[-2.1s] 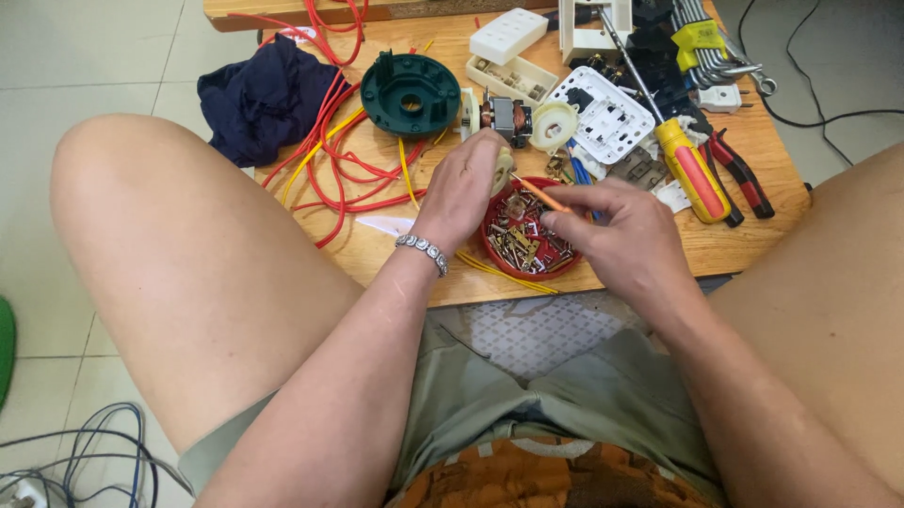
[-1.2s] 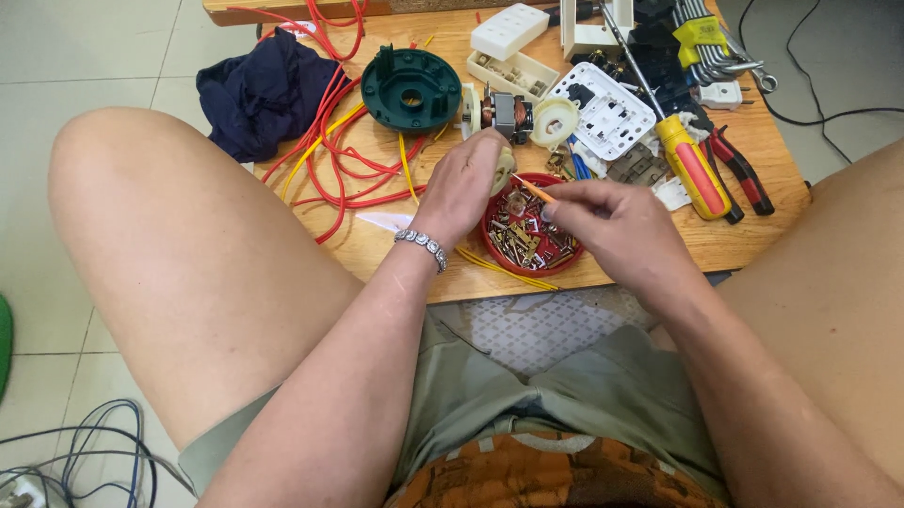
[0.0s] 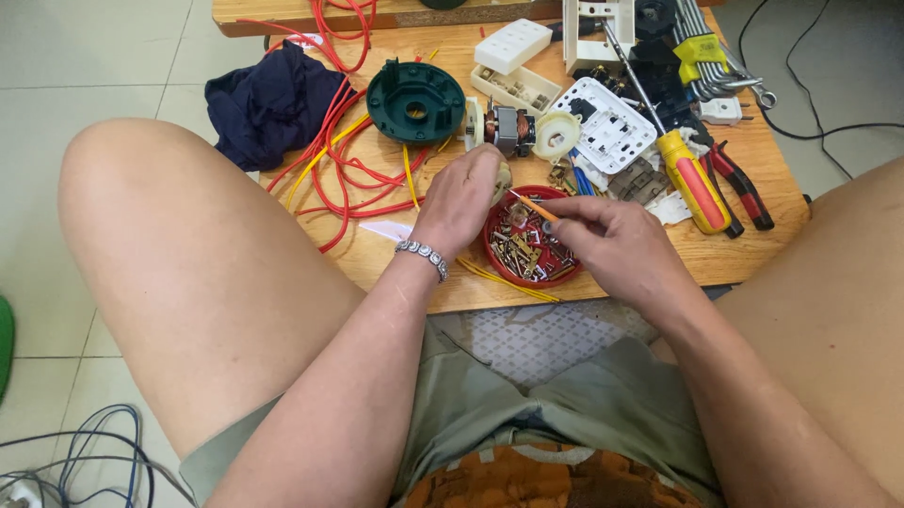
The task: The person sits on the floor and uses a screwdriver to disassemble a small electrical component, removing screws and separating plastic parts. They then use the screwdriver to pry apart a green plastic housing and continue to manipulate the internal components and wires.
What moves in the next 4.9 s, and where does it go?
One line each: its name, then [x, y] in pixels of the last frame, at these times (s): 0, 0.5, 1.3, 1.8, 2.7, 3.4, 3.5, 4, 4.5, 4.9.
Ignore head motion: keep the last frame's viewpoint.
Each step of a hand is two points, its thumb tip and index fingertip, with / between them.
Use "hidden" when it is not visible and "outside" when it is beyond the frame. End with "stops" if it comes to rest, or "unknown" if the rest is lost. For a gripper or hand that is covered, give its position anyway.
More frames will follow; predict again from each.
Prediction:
left hand: [490, 159]/[511, 176] [492, 162]/[508, 186] [478, 147]/[505, 172] [496, 130]/[506, 159] [502, 145]/[504, 171] [494, 147]/[499, 174] [495, 149]/[501, 177] [501, 157]/[513, 185] [486, 162]/[500, 186] [492, 166]/[500, 189]
right hand: [562, 232]/[548, 216] [569, 232]/[556, 211] [569, 226]/[562, 208] [555, 225]/[546, 194] [551, 226]/[537, 210] [551, 215]/[525, 210] [552, 212]/[527, 210] [557, 213]/[528, 214] [549, 231]/[536, 209] [547, 238]/[541, 215]

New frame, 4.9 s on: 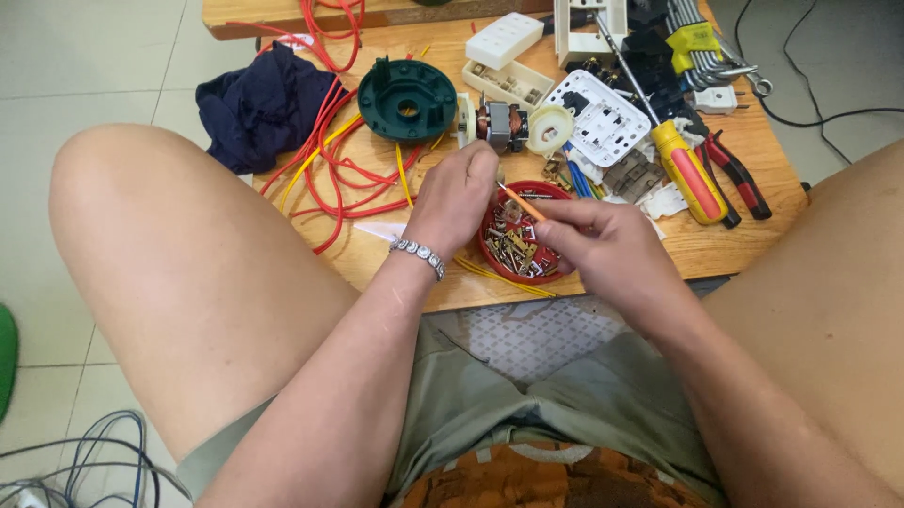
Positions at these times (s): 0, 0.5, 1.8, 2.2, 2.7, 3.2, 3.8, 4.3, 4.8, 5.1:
small orange screwdriver: [537, 214] [541, 214] [538, 205] [538, 208] [535, 214] [538, 207] [544, 210] [544, 207] [549, 206] [552, 202]
cream plastic gear carrier: [497, 181] [499, 179] [497, 172] [497, 174] [494, 175] [494, 174] [495, 176] [495, 176] [483, 171] [481, 166]
left hand: [486, 161]/[496, 185] [485, 159]/[495, 184] [485, 158]/[499, 181] [486, 160]/[499, 182] [482, 154]/[497, 180] [481, 158]/[494, 185] [482, 161]/[497, 183] [482, 160]/[496, 184] [470, 131]/[503, 164] [469, 133]/[505, 155]
right hand: [543, 233]/[537, 210] [537, 237]/[542, 205] [545, 218]/[540, 206] [556, 217]/[539, 216] [544, 234]/[540, 216] [544, 235]/[538, 203] [548, 241]/[543, 207] [559, 225]/[544, 204] stops

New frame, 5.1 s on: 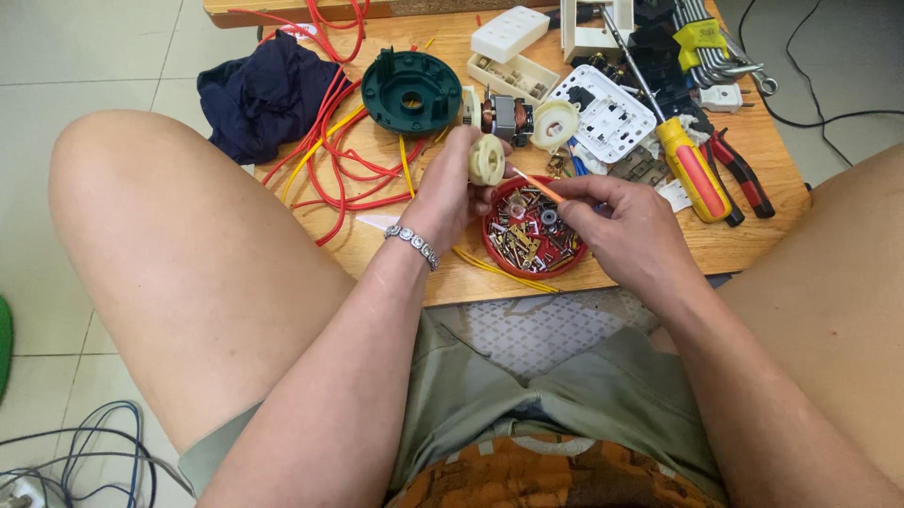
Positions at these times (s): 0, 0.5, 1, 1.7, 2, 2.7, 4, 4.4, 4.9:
small orange screwdriver: [557, 198] [570, 174] [524, 135] [512, 160] [504, 167] [495, 170] [516, 150] [513, 159] [514, 159]
cream plastic gear carrier: [486, 161] [514, 169] [477, 159] [459, 178] [455, 181] [456, 179] [458, 164] stops
left hand: [475, 126]/[509, 150] [519, 143]/[520, 144] [487, 130]/[482, 143] [484, 210]/[477, 161] [470, 206]/[467, 164] [468, 208]/[472, 169] [461, 148]/[468, 132] [466, 163]/[471, 132] [467, 165]/[472, 134]
right hand: [565, 214]/[553, 195] [557, 162]/[536, 181] [496, 152]/[494, 155] [485, 186]/[482, 168] [479, 189]/[478, 170] [491, 194]/[481, 175] [494, 169]/[495, 163] [488, 185]/[493, 169] [484, 181]/[491, 180]

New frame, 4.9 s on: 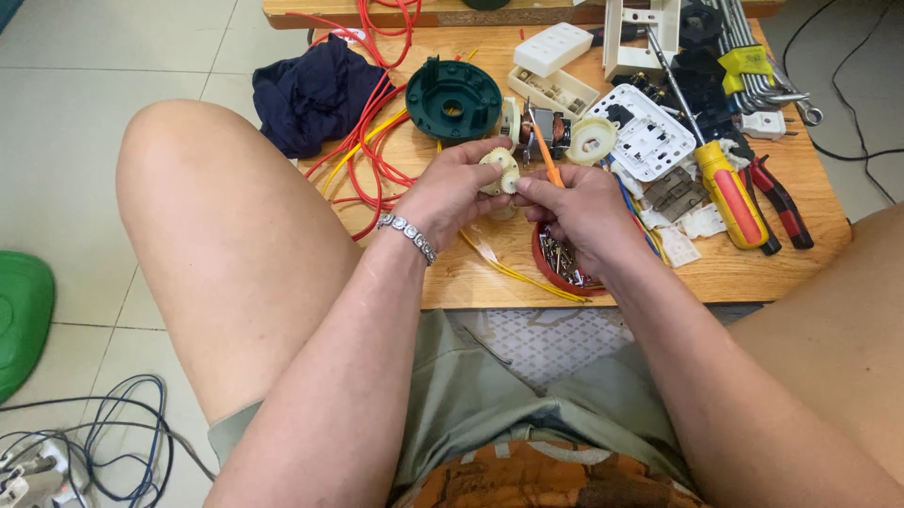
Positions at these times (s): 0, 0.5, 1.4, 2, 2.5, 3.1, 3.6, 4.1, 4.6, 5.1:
small orange screwdriver: [549, 164] [538, 178] [545, 160] [540, 163] [532, 183] [528, 174] [530, 175] [535, 169] [534, 171] [542, 162]
cream plastic gear carrier: [497, 169] [471, 158] [498, 184] [493, 182] [483, 180] [491, 181] [476, 171] [496, 182] [483, 178] [492, 185]
left hand: [502, 167]/[508, 137] [477, 157]/[481, 131] [506, 195]/[507, 162] [487, 193]/[508, 166] [477, 189]/[496, 167] [487, 195]/[501, 171] [464, 180]/[481, 155] [502, 195]/[505, 146] [469, 183]/[497, 170] [490, 190]/[506, 178]
right hand: [519, 183]/[525, 183] [524, 196]/[526, 191] [522, 179]/[522, 174] [523, 183]/[522, 176] [526, 200]/[517, 196] [515, 192]/[515, 185] [524, 186]/[523, 185] [516, 181]/[518, 169] [518, 190]/[515, 178] [527, 184]/[524, 169]

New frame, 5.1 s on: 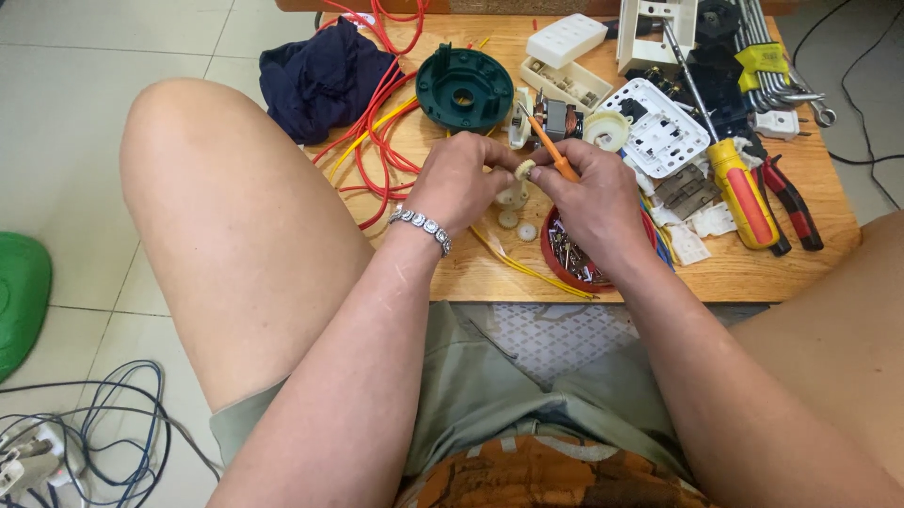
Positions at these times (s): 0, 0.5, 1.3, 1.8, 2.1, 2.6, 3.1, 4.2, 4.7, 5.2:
small orange screwdriver: [557, 157] [553, 162] [557, 147] [561, 152] [558, 161] [557, 161] [561, 152] [560, 147] [561, 163] [533, 201]
cream plastic gear carrier: [504, 178] [508, 176] [511, 176] [512, 178] [503, 162] [493, 160] [507, 172] [512, 175] [490, 167] [490, 168]
small cream plastic gear: [524, 169] [521, 169] [526, 170] [527, 178] [528, 173] [530, 165] [531, 156] [534, 160] [482, 153] [488, 160]
left hand: [502, 183]/[518, 172] [510, 183]/[514, 164] [517, 179]/[524, 164] [514, 183]/[523, 174] [488, 160]/[500, 153] [480, 162]/[483, 151] [496, 177]/[506, 154] [528, 183]/[533, 148] [478, 166]/[476, 146] [476, 168]/[476, 153]
right hand: [540, 178]/[537, 162] [533, 184]/[535, 170] [539, 163]/[540, 172] [541, 167]/[545, 188] [549, 172]/[547, 186] [547, 175]/[543, 185] [542, 164]/[544, 158] [546, 165]/[541, 169] [548, 186]/[547, 181] [524, 243]/[536, 223]

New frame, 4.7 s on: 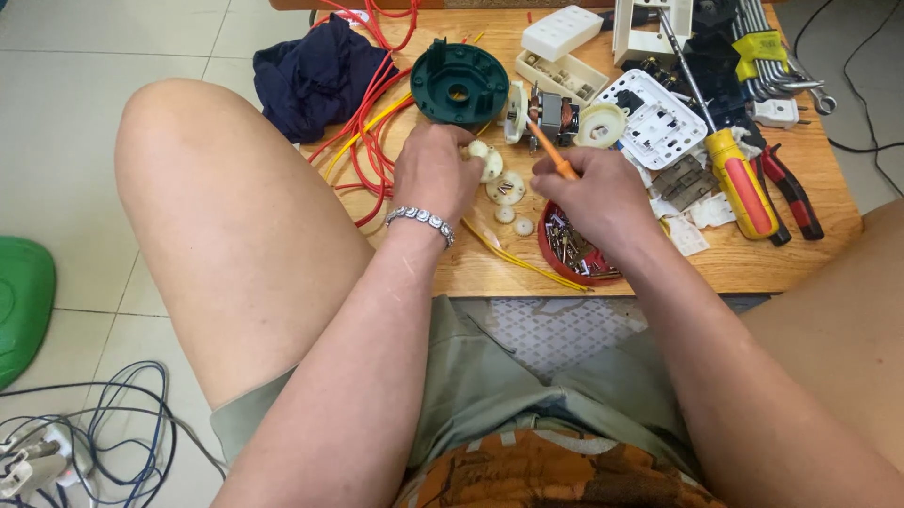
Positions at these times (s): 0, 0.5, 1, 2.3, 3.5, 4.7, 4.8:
small orange screwdriver: [557, 158] [529, 196] [532, 149] [532, 140] [519, 144] [535, 131] [524, 133]
small whitish plastic gear: [523, 226] [524, 224] [512, 164] hidden hidden hidden hidden
left hand: [474, 163]/[472, 143] [472, 165]/[472, 150] [462, 166]/[473, 157] [455, 162]/[473, 153] [460, 165]/[477, 149] stops
right hand: [544, 181]/[542, 177] [521, 239]/[533, 218] [509, 180]/[520, 160] [512, 173]/[519, 157] [509, 165]/[506, 147] [511, 153]/[514, 142] [507, 159]/[507, 150]

